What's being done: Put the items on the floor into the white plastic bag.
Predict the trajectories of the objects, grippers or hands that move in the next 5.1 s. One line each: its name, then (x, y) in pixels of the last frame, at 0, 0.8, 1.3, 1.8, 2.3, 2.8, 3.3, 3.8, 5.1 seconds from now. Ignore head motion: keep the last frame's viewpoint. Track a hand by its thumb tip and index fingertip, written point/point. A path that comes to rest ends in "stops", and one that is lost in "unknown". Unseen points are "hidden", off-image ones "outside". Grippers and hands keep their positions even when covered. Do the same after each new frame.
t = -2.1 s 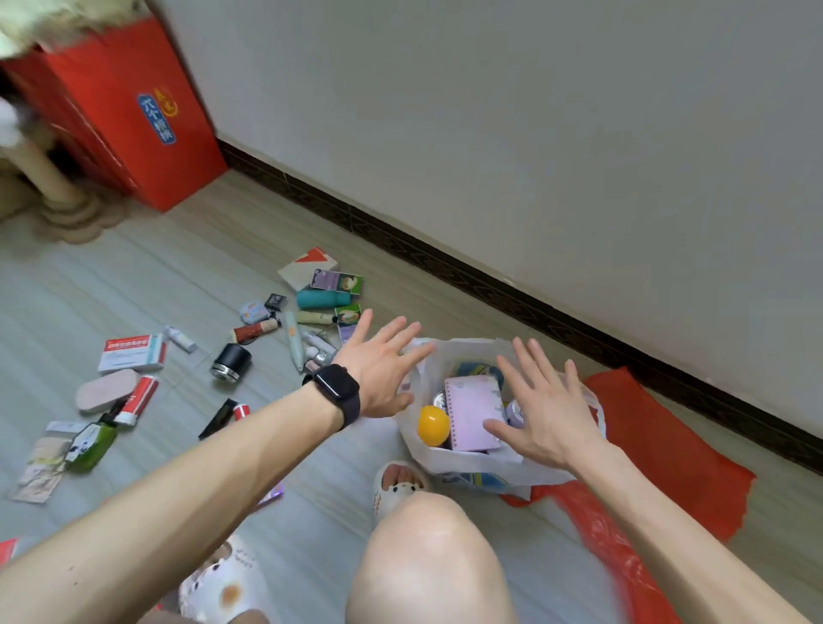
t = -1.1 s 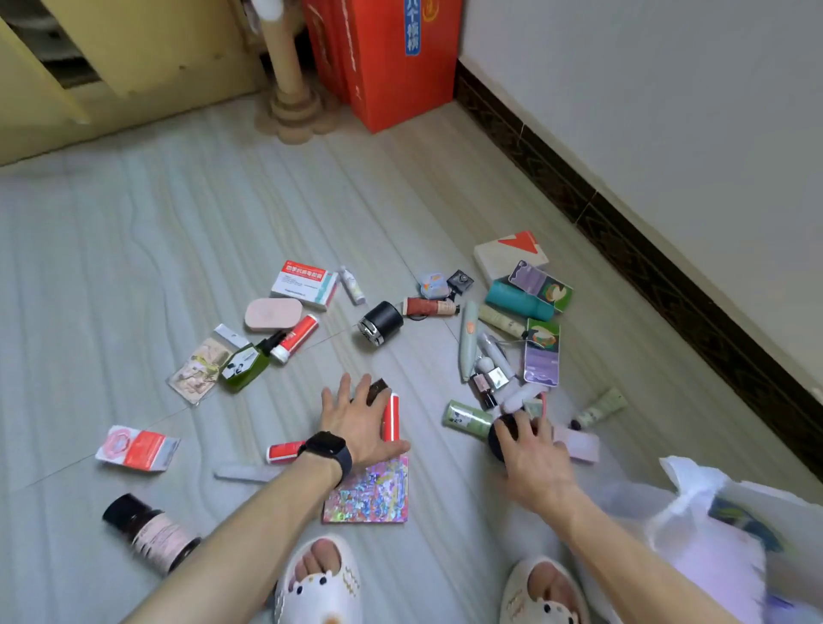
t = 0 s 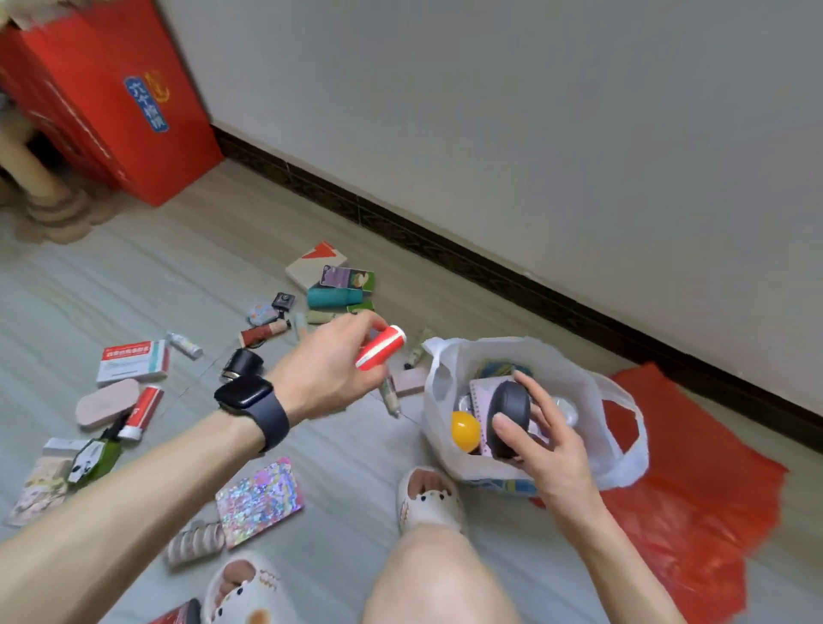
white plastic bag: (527, 412) (527, 412) (523, 417) (515, 420) (494, 406) (494, 406) (494, 406) (494, 406) (507, 414)
red and white tablet tube: (381, 347) (484, 423) stops
black oval case: (508, 418) (545, 401) (468, 376) (448, 396) hidden hidden hidden hidden hidden
colorful glittery box: (260, 501) (260, 501) (260, 501) (260, 501) (260, 501) (280, 493) (270, 475) (311, 371) (496, 386)
small green panda pack: (322, 404) (322, 404) (322, 404) (322, 404) (322, 404) (310, 404) (342, 419) (479, 415) hidden
left hand: (391, 364)/(389, 325) (472, 402)/(481, 388) (424, 364)/(439, 346) (445, 388)/(463, 360) (224, 378)/(231, 336) (264, 528)/(270, 457) (261, 508)/(257, 439) (307, 423)/(309, 329) (460, 389)/(449, 376)
right hand: (487, 424)/(510, 374) (515, 420)/(532, 375) (451, 403)/(466, 375) (504, 413)/(498, 389) (338, 341)/(318, 295) (323, 427)/(295, 409) (339, 434)/(336, 424) (475, 419)/(473, 389) (522, 398)/(525, 385)

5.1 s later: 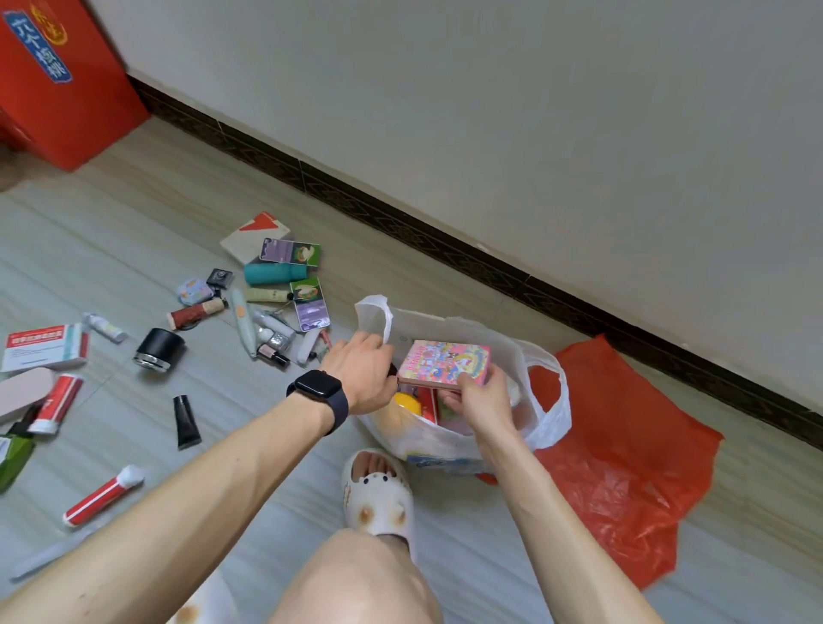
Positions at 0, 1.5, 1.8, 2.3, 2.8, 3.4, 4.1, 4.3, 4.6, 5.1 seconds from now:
white plastic bag: (457, 392) (441, 376) (441, 376) (441, 376) (441, 376) (457, 395) (452, 397) (458, 402) (467, 406) (485, 432)
colorful glittery box: (445, 364) hidden (438, 343) stops
black cosmetic tube: (185, 422) (185, 422) (191, 415) (231, 396) (284, 372) hidden hidden hidden hidden hidden
purple and green card pack: (310, 304) (310, 304) (302, 294) (301, 330) (419, 398) (498, 381) (403, 370) (403, 370) hidden hidden
left hand: (395, 372)/(387, 358) (138, 438)/(131, 401) (195, 425)/(184, 391) (170, 440)/(187, 423) (276, 365)/(283, 349) (414, 369)/(419, 338) (389, 355)/(374, 360) (403, 354)/(403, 366) (407, 306)/(420, 326) (423, 394)/(410, 363)
right hand: (465, 378)/(470, 364) (249, 364)/(251, 341) (294, 314)/(310, 302) (293, 345)/(314, 341) (419, 403)/(421, 404) (504, 385)/(514, 372) (509, 372)/(555, 340) (534, 383)/(531, 387) (606, 328)/(609, 342) (583, 434)/(585, 436)

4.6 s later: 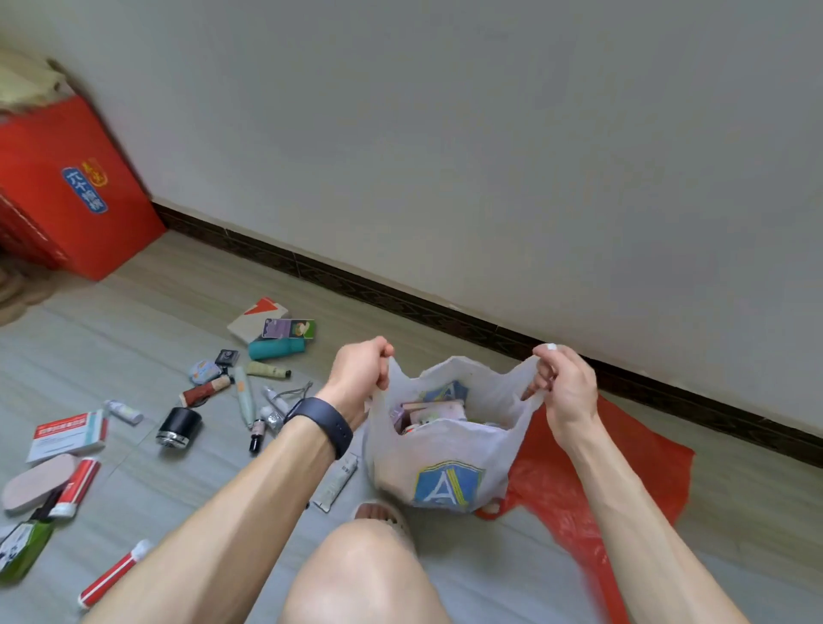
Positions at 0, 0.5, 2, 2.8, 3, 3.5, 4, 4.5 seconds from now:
white plastic bag: (446, 435) (468, 461) (467, 447) (473, 431) stops
pale floral hand cream tube: (334, 482) (334, 482) (334, 482) (334, 482) (334, 482) (334, 480) (310, 463) (424, 384)
small black cap: (306, 499) (306, 499) (306, 499) (306, 499) (306, 499) (306, 499) (275, 510) (299, 386)
left hand: (383, 349)/(393, 362) (403, 421)/(392, 399) (395, 462)/(399, 401) (107, 442)/(102, 419) (133, 476)/(132, 451) (304, 505)/(290, 490) (277, 509)/(274, 510) (297, 379)/(301, 376)
right hand: (539, 351)/(541, 360) (542, 444)/(546, 447) (500, 458)/(495, 398) (295, 470)/(278, 446) (315, 479)/(297, 463) (337, 474)/(337, 468) (287, 459)/(297, 453) (413, 372)/(400, 380)

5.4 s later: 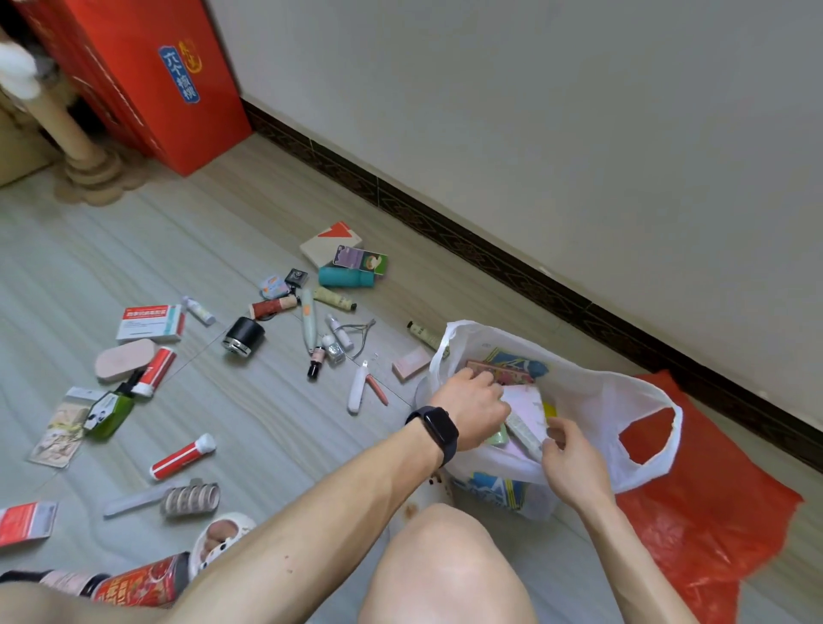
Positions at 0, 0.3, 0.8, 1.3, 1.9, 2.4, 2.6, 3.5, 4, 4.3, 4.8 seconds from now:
small black cap: (451, 398) (475, 419) hidden hidden hidden hidden hidden hidden hidden hidden hidden
small pink box: (411, 364) (411, 364) hidden hidden (365, 391) (342, 394) (377, 376) (522, 421) hidden hidden hidden
white and pink nail clipper: (359, 387) (359, 387) (359, 387) (359, 387) (336, 395) (309, 391) (330, 342) hidden hidden hidden hidden
small pink bottle with black cap: (315, 363) (315, 363) (315, 363) (315, 363) (308, 380) (279, 380) (300, 334) hidden hidden hidden hidden
dark green hand cream tube: (423, 335) (423, 335) (423, 335) (423, 335) (423, 335) (423, 335) (423, 335) (423, 335) (423, 335) (423, 335) (404, 321)
left hand: (489, 418)/(492, 413) (432, 317)/(440, 298) (291, 394)/(287, 362) (363, 387)/(326, 355) (313, 408)/(306, 398) (289, 402)/(288, 401) (316, 357)/(311, 347) (482, 406)/(473, 402) (334, 347)/(328, 316) (294, 389)/(287, 359) (323, 312)/(332, 289)
right hand: (549, 442)/(551, 423) (549, 394)/(554, 372) (359, 362)/(357, 345) (388, 381)/(396, 358) (378, 399)/(383, 385) (330, 410)/(344, 404) (362, 392)/(368, 382) (523, 416)/(538, 416) (412, 301)/(421, 284) (412, 316)/(423, 308) (404, 330)/(413, 327)

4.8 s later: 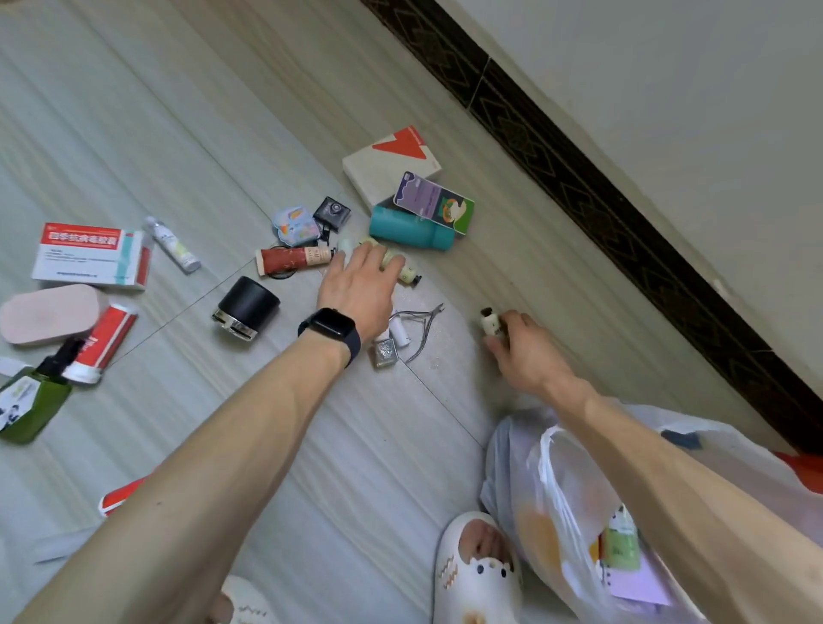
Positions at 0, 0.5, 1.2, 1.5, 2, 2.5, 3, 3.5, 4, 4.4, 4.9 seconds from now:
dark green hand cream tube: (492, 324) (505, 330) (670, 623) outside outside (705, 607) outside hidden hidden hidden hidden
yellow-green hand cream tube: (399, 268) (411, 299) (486, 487) outside (769, 560) outside outside hidden hidden hidden hidden
red and white tablet tube: (100, 344) (100, 344) (100, 344) (100, 344) (100, 344) (100, 344) (100, 344) (100, 344) (100, 344) (123, 337) (141, 420)
red-brown hand cream tube: (293, 259) (293, 259) (293, 259) (293, 259) (293, 259) (293, 259) (293, 259) (293, 259) (293, 259) (283, 273) (308, 365)
green panda spray bottle: (31, 404) (31, 404) (31, 404) (31, 404) (31, 404) (31, 404) (31, 404) (31, 404) (31, 404) (4, 404) (23, 399)
left hand: (378, 293)/(394, 256) (388, 294)/(400, 283) (507, 431)/(501, 366) (660, 575)/(675, 520) (728, 516)/(723, 471) (678, 556)/(677, 524) (324, 525)/(323, 469) outside (82, 406)/(65, 352) (101, 401)/(74, 386) (75, 431)/(62, 430)
right hand: (491, 339)/(502, 333) (503, 339)/(499, 321) (643, 531)/(670, 470) (734, 618)/(787, 598) outside (705, 565)/(695, 533) (624, 594)/(597, 535) (270, 441)/(246, 372) (303, 312)/(283, 280) (292, 301)/(283, 265) (324, 375)/(331, 369)

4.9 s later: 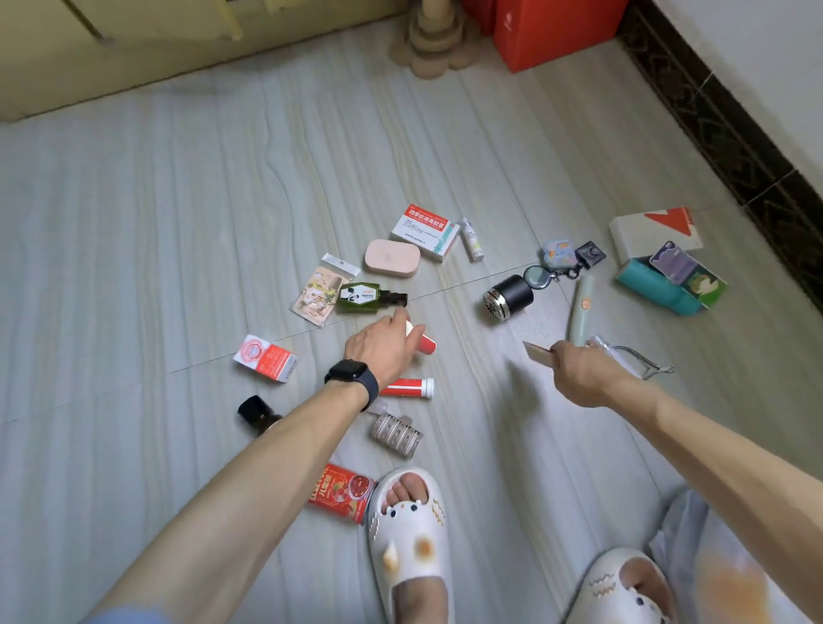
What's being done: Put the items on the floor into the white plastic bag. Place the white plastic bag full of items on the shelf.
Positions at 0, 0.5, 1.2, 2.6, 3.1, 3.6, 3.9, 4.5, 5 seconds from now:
white plastic bag: (727, 566) (727, 566) (727, 566) (820, 612) (662, 444) (440, 291) (415, 222) hidden hidden
red and white tablet tube: (420, 340) (592, 367) outside (433, 271) stops
red-brown hand cream tube: (541, 354) (755, 546) outside hidden outside hidden hidden hidden hidden
left hand: (422, 321)/(404, 320) (680, 360)/(632, 346) outside outside outside (296, 59)/(341, 105) outside unknown
right hand: (564, 362)/(566, 362) outside outside outside outside (624, 127)/(587, 128) unknown

